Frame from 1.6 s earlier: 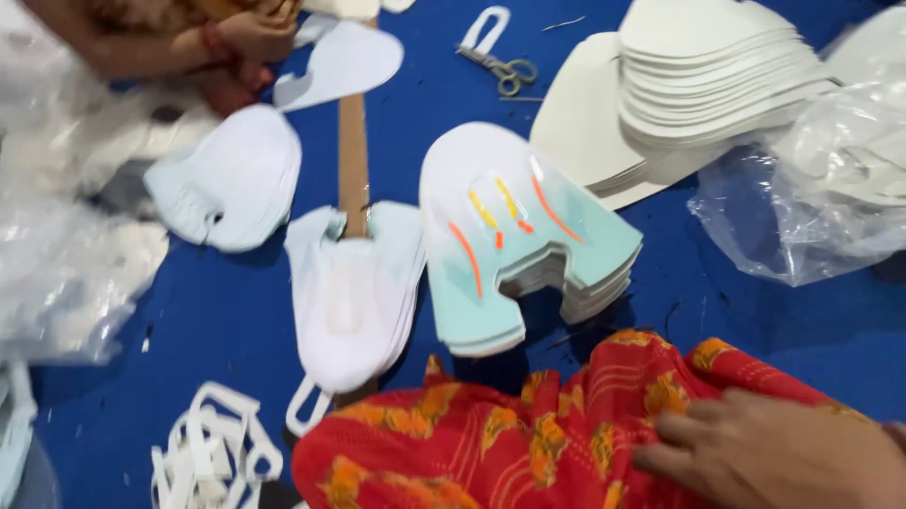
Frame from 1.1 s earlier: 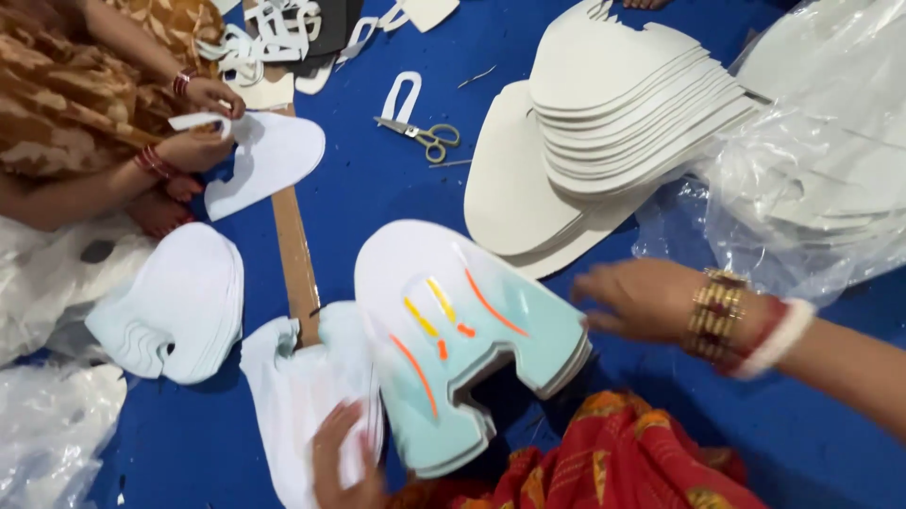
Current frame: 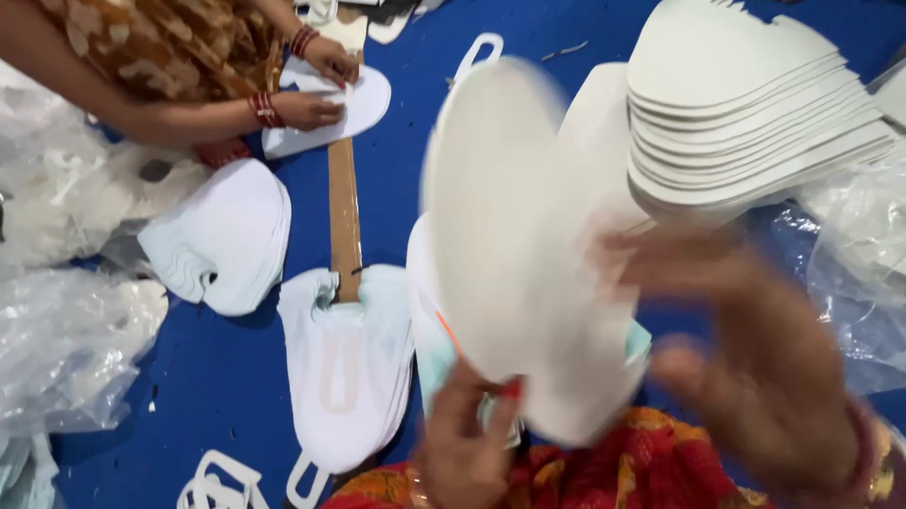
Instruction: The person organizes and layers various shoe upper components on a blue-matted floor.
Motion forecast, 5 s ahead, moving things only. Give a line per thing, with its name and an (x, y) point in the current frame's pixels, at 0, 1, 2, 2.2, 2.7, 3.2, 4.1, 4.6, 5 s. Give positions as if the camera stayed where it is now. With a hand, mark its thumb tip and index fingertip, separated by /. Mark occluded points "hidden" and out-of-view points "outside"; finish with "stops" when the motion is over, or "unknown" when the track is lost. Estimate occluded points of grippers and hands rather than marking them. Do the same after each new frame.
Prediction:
cream shoe lining sheet: (524, 254) (388, 364) (388, 364) (388, 364) (388, 364) (388, 364) hidden hidden hidden
white and mint shoe upper with orange stripes: (344, 361) (344, 361) (373, 357) (372, 358) (352, 351) (371, 339) (429, 306) (483, 307) (482, 306)
left hand: (516, 390)/(494, 343) (326, 439)/(300, 454) (348, 443)/(348, 430) (355, 438)/(351, 440) (362, 449)/(364, 457) (329, 462)/(301, 469) (408, 392)/(384, 348) (445, 363)/(405, 320) (445, 365)/(399, 319)
right hand: (626, 351)/(618, 289) (540, 275)/(544, 244) (356, 440)/(367, 431) (361, 435)/(375, 437) (350, 319)/(360, 314) unknown

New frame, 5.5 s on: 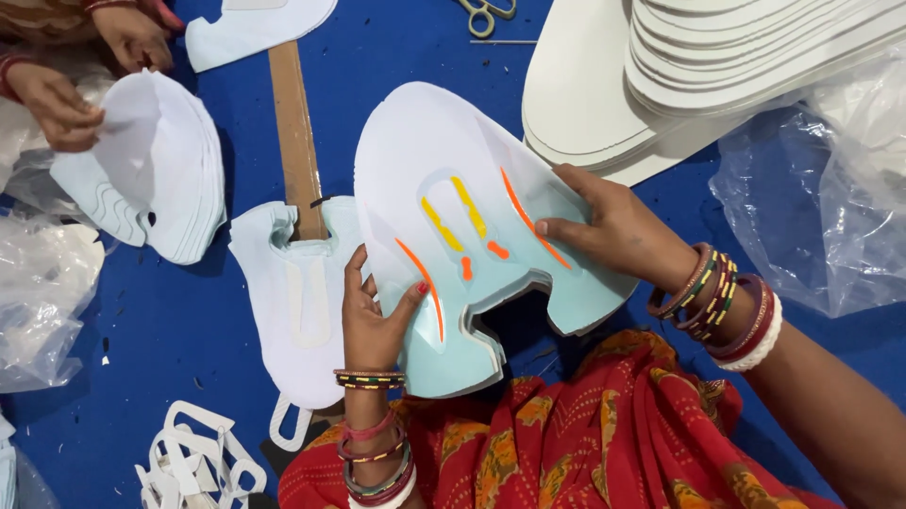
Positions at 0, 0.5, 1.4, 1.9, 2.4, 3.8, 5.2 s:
white and mint shoe upper with orange stripes: (460, 226) (468, 231) (466, 225) (464, 224) (469, 224) (448, 215) (483, 226)
cream shoe lining sheet: (580, 85) (580, 85) (580, 85) (580, 85) (580, 85) (580, 85) (593, 72)
left hand: (423, 287)/(371, 243) (430, 288)/(366, 239) (440, 335)/(420, 308) (446, 347)/(425, 310) (445, 345)/(426, 324) (427, 249)/(360, 219) (501, 275)/(407, 219)
right hand: (539, 229)/(547, 170) (539, 228)/(552, 170) (580, 274)/(583, 253) (532, 254)/(557, 204) (497, 261)/(483, 199) (465, 238)/(460, 169) (552, 165)/(553, 129)

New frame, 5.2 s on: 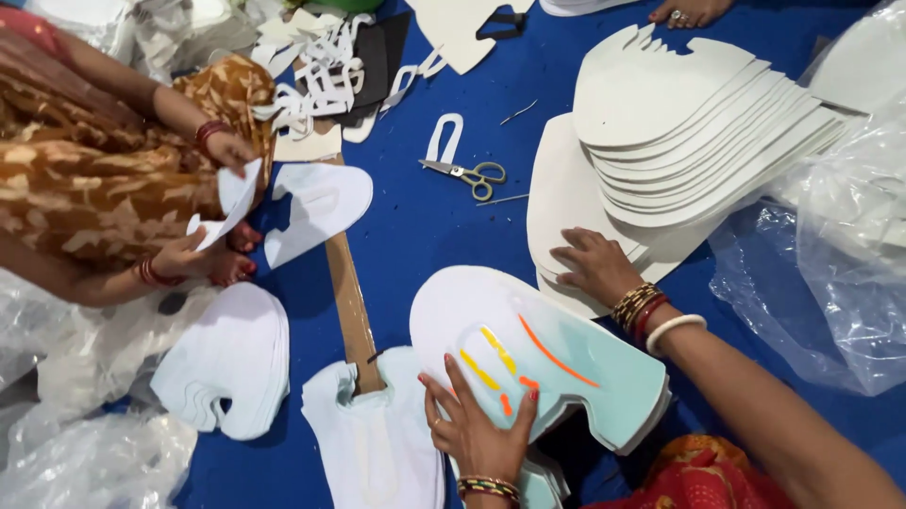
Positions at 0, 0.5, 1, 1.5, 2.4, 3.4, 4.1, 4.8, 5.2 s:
cream shoe lining sheet: (573, 205) (647, 190) (507, 368) (528, 357) (544, 332) (544, 332) hidden hidden hidden
white and mint shoe upper with orange stripes: (375, 445) (375, 445) (375, 445) (375, 445) (389, 457) (296, 502) (503, 407) (516, 391) (518, 391)
left hand: (535, 394)/(443, 356) (467, 406)/(396, 380) (482, 447)/(456, 430) outside outside outside (479, 446)/(438, 410) (505, 440)/(449, 410) (507, 441)/(451, 412)
right hand: (561, 282)/(554, 252) (710, 110)/(707, 95) (423, 323)/(402, 279) (476, 356)/(452, 321) (405, 495)/(397, 483) outside (575, 373)/(573, 297) (572, 364)/(573, 308) (572, 366)/(573, 309)

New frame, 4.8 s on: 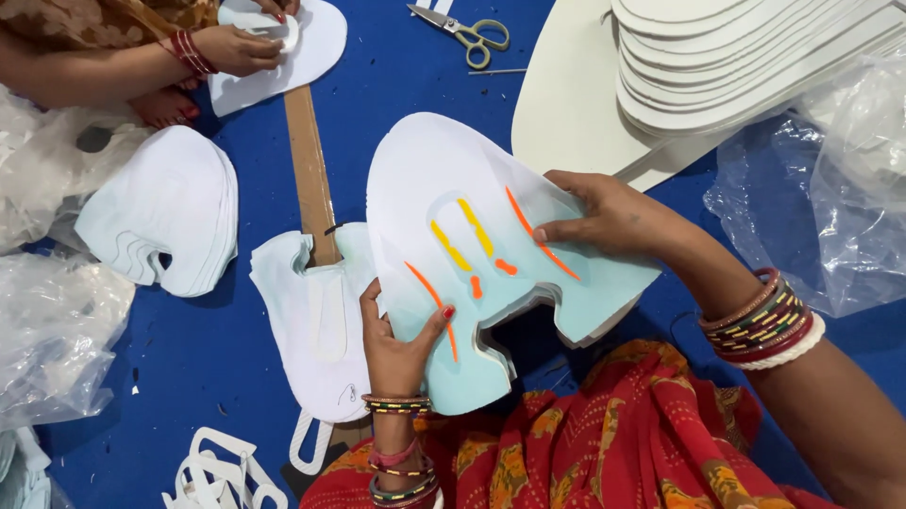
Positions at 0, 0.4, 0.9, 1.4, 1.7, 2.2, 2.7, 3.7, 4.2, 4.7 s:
left hand: (450, 310)/(396, 277) (452, 312)/(398, 279) (454, 312)/(398, 280) (454, 313)/(397, 280) (453, 311)/(395, 280) (455, 311)/(397, 278) (453, 310)/(393, 279) (462, 377)/(443, 349) (431, 363)/(412, 369) (506, 267)/(417, 226)
right hand: (534, 238)/(544, 186) (533, 242)/(544, 188) (535, 242)/(545, 182) (545, 251)/(546, 184) (589, 289)/(561, 184) (597, 287)/(561, 199) (627, 260)/(648, 207) (471, 266)/(450, 217) (469, 265)/(447, 217) (532, 200)/(548, 164)

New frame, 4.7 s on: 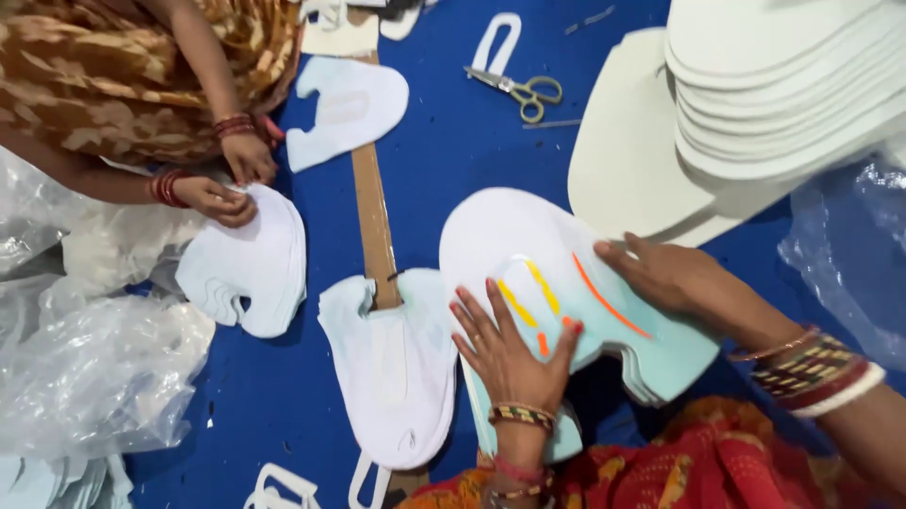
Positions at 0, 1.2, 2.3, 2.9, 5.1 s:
cream shoe lining sheet: (627, 156) (627, 156) (535, 255) (526, 297) (526, 297)
white and mint shoe upper with orange stripes: (389, 361) (389, 361) (389, 361) (389, 361) (69, 343)
left hand: (574, 323)/(482, 278) (590, 362)/(483, 292) (536, 421)/(503, 368) (453, 377)/(424, 367) (439, 424)/(414, 417)
right hand: (598, 252)/(613, 213) (500, 185)/(513, 165) (818, 297)/(814, 111) (616, 257)/(628, 207) (152, 370)/(138, 337)

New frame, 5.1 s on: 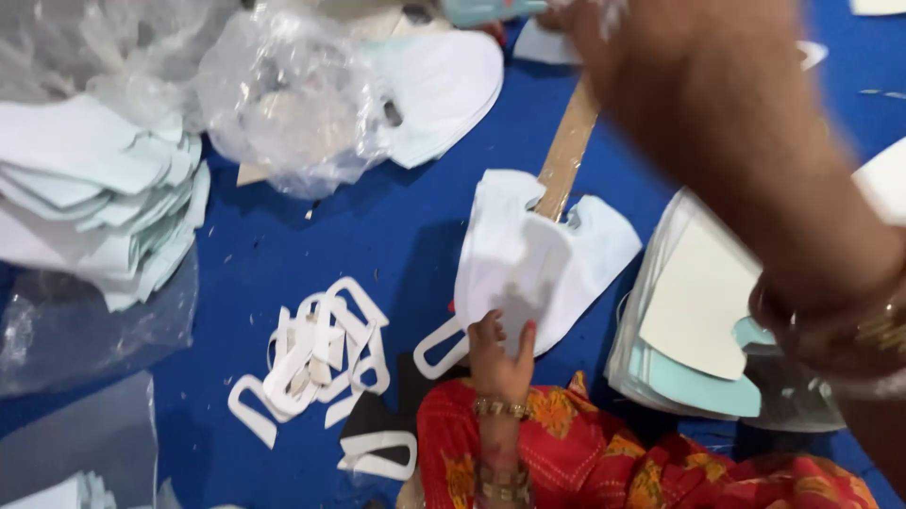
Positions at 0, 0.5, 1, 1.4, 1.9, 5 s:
cream shoe lining sheet: (705, 290) (705, 290) (705, 290) (705, 290) (705, 290) (744, 270)
white and mint shoe upper with orange stripes: (503, 11) (487, 348) (536, 345) (532, 363) (549, 358) hidden
left hand: (530, 330)/(502, 312) (510, 369)/(503, 340) (531, 392)/(511, 359) (549, 401)/(533, 368) (560, 401)/(555, 380) unknown
right hand: (566, 79)/(570, 46) (574, 437)/(538, 379) (637, 399)/(633, 371) (629, 412)/(617, 370) (633, 421)/(620, 379) (777, 238)/(832, 193)

